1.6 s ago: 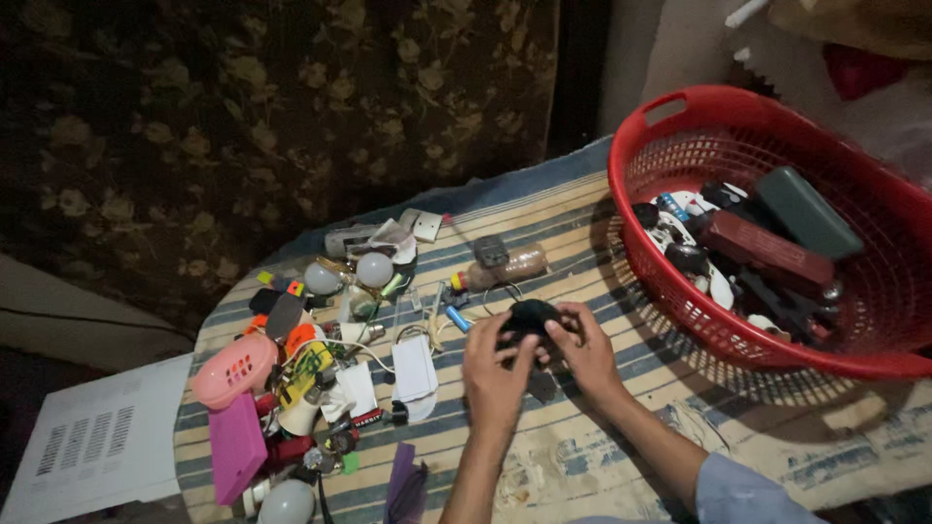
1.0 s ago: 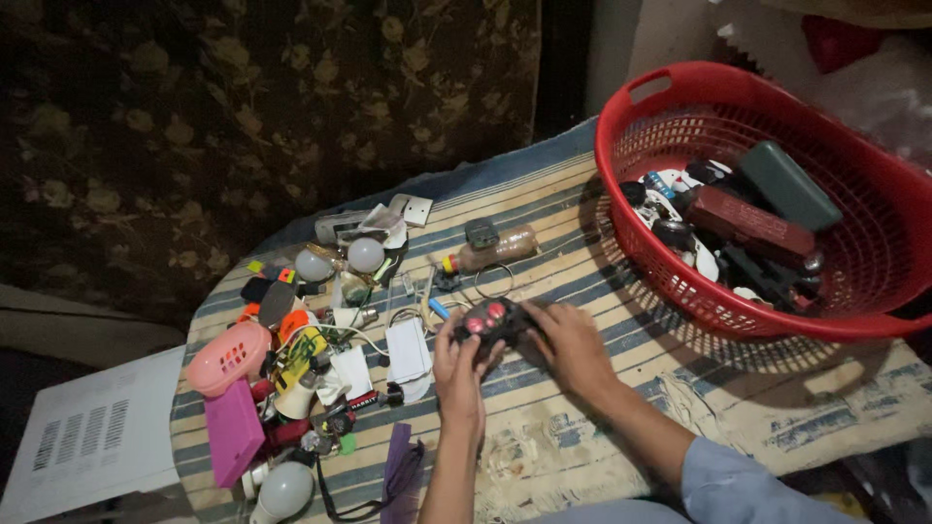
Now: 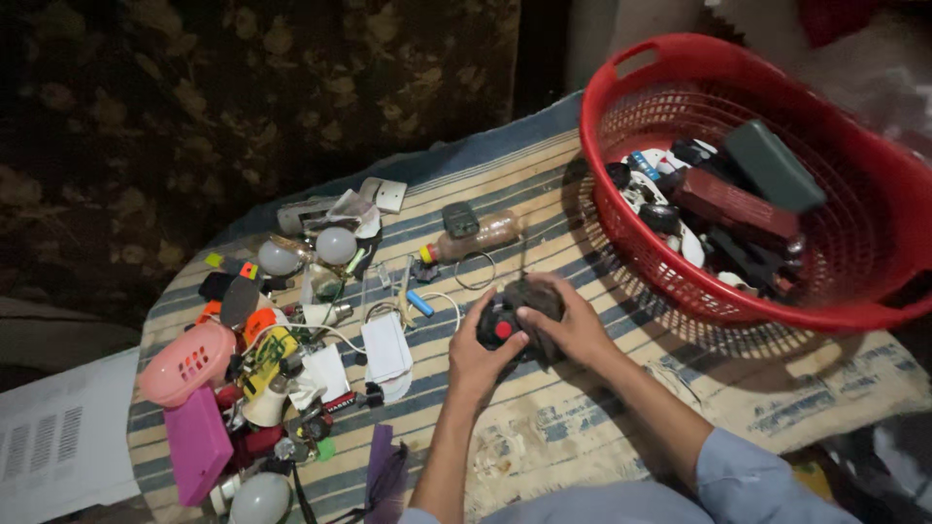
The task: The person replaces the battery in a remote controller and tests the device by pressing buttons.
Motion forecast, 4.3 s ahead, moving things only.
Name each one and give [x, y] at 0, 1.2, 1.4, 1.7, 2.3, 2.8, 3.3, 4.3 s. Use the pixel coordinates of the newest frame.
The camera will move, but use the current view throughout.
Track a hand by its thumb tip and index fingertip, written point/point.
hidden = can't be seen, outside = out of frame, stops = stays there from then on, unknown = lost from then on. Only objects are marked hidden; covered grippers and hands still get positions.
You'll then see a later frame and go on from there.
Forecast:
black remote controller with red buttons and antenna: [508, 329] [485, 337] [474, 339] [458, 343] [455, 336] [470, 350] [453, 350] [471, 352]
dark gray cloth: [539, 306] [566, 264] [555, 262] [557, 272] [550, 250] [560, 254] [546, 262] [492, 314]
left hand: [525, 338]/[493, 288] [490, 324]/[479, 287] [477, 326]/[474, 292] [459, 326]/[460, 295] [458, 324]/[453, 289] [476, 339]/[466, 302] [444, 336]/[427, 300] [487, 343]/[446, 302]
right hand: [525, 313]/[530, 280] [575, 231]/[590, 227] [570, 240]/[565, 236] [576, 240]/[561, 253] [569, 216]/[555, 228] [582, 231]/[562, 232] [558, 228]/[546, 237] [480, 325]/[477, 323]

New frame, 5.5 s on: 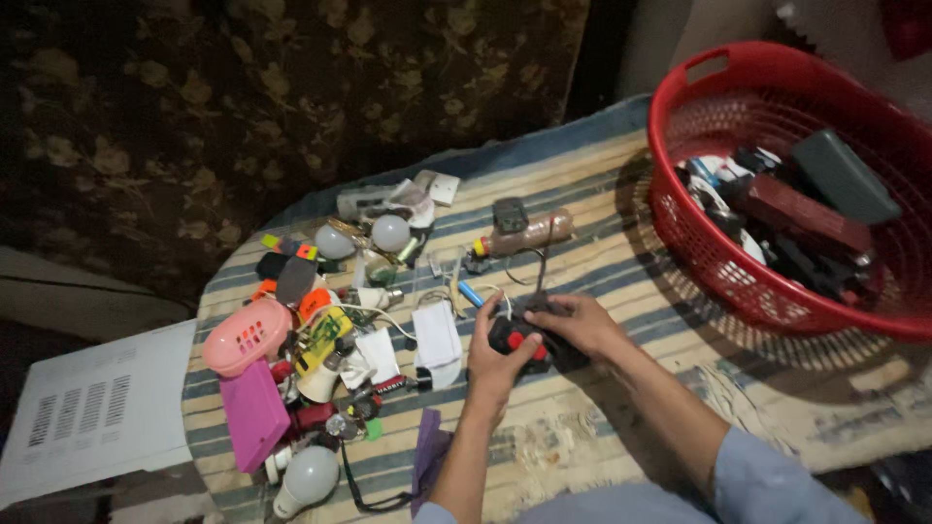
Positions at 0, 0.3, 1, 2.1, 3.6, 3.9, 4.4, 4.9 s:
black remote controller with red buttons and antenna: [523, 344] [521, 335] [519, 344] [517, 347] [519, 327] [516, 322] [540, 336] [562, 329]
dark gray cloth: [545, 311] [554, 291] [566, 284] [611, 280] [564, 334] [535, 318] [589, 327] [603, 299]
left hand: [541, 340]/[503, 294] [526, 330]/[498, 297] [516, 329]/[509, 310] [510, 331]/[507, 310] [529, 332]/[498, 297] [503, 319]/[496, 302] [542, 335]/[518, 314] [571, 349]/[539, 305]
right hand: [533, 319]/[535, 315] [544, 289]/[541, 284] [564, 280]/[559, 276] [628, 235]/[615, 248] [561, 325]/[561, 311] [544, 328]/[538, 300] [577, 315]/[586, 288] [611, 323]/[610, 297]

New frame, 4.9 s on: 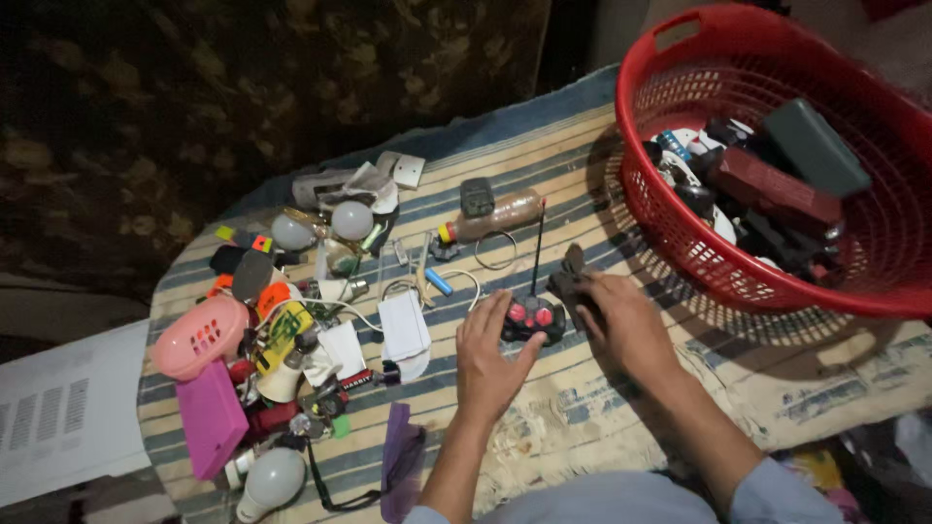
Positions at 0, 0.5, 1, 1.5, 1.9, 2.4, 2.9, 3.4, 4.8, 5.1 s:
dark gray cloth: [574, 285] [551, 302] [545, 314] [528, 306] [538, 316] [539, 325] [545, 306] [533, 308] [542, 319] [544, 315]
right hand: [582, 311]/[581, 284] [584, 312]/[565, 281] [570, 334]/[545, 305] [546, 331]/[520, 299] [530, 312]/[534, 297] [549, 332]/[530, 302] [548, 310]/[538, 287] [554, 348]/[536, 317] [541, 322]/[535, 293] [553, 331]/[539, 289]

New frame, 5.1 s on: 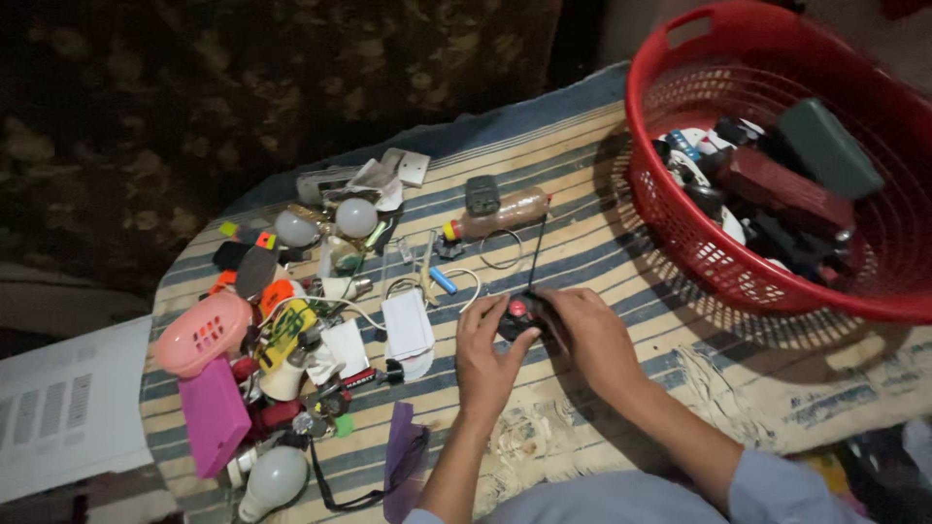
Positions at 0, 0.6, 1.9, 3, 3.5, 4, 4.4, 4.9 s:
dark gray cloth: [548, 314] [528, 307] [511, 301] [539, 316] [545, 311] [548, 291] [544, 310] [538, 306]
left hand: [536, 333]/[506, 299] [521, 338]/[505, 296] [522, 344]/[485, 290] [529, 337]/[499, 304] stops
right hand: [556, 330]/[543, 288] [546, 341]/[526, 308] [504, 296]/[503, 291] [548, 311]/[532, 294] [556, 334]/[536, 300] [557, 291]/[536, 275] [554, 324]/[531, 295] [554, 310]/[536, 292]

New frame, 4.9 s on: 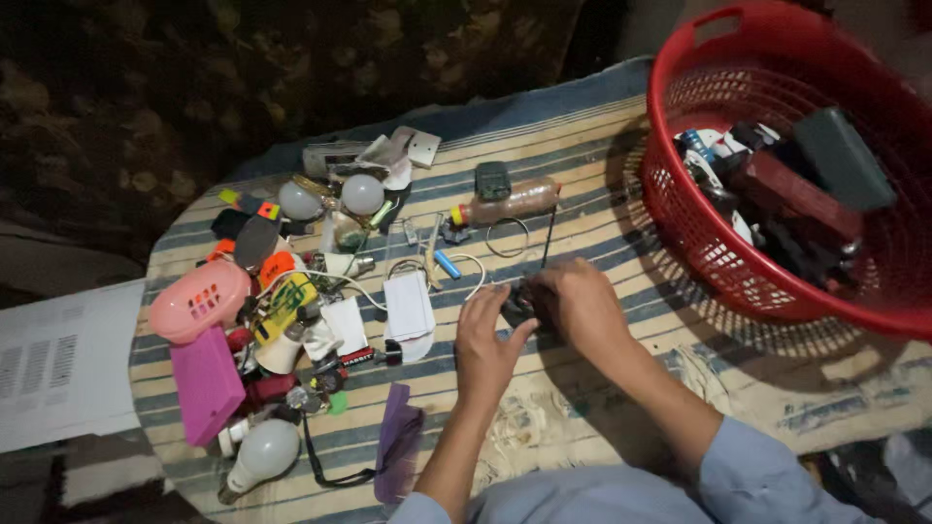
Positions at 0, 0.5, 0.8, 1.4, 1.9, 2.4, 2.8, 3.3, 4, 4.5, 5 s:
dark gray cloth: [542, 294] [541, 290] [540, 275] [559, 310] [536, 307] [576, 297] [541, 315] [574, 293] [558, 288] [575, 274] [548, 288]
right hand: [557, 299]/[540, 280] [552, 292]/[538, 279] [539, 269]/[535, 263] [576, 319]/[550, 295] [539, 322]/[528, 290] [586, 311]/[581, 275] [556, 332]/[545, 296] [591, 289]/[588, 254] [547, 298]/[553, 272] [553, 284]/[564, 270] [550, 297]/[545, 274]

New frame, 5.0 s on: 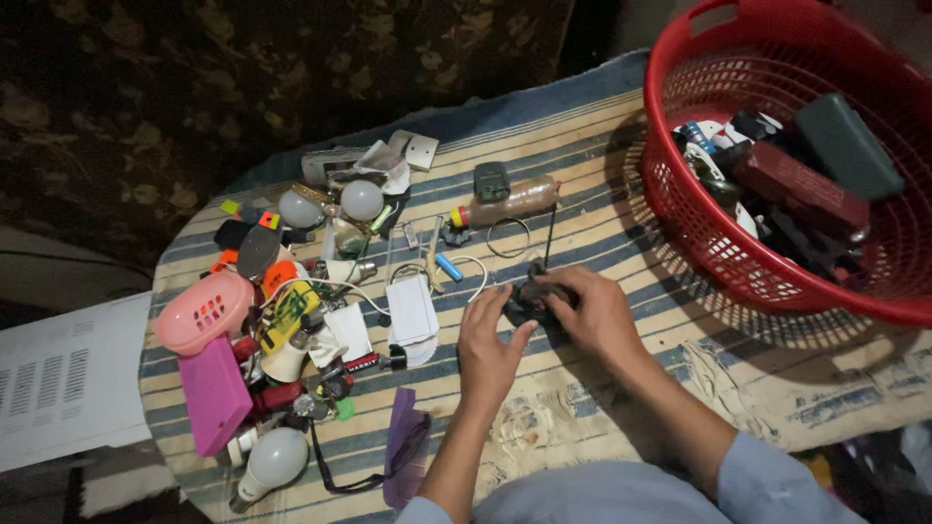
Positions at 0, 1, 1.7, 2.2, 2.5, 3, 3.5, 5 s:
dark gray cloth: [549, 288] [577, 277] [577, 281] [570, 289] [565, 289] [561, 287] [592, 267] [561, 291]
left hand: [533, 326]/[507, 289] [533, 327]/[523, 291] [533, 330]/[529, 298] [527, 330]/[534, 292] [535, 328]/[525, 288] [531, 332]/[537, 300] [533, 343]/[544, 304] [523, 327]/[495, 281]
right hand: [551, 297]/[546, 274] [574, 284]/[573, 263] [573, 286]/[571, 269] [568, 302]/[559, 271] [557, 306]/[556, 275] [558, 301]/[550, 275] [600, 261]/[588, 254] [568, 303]/[561, 277]

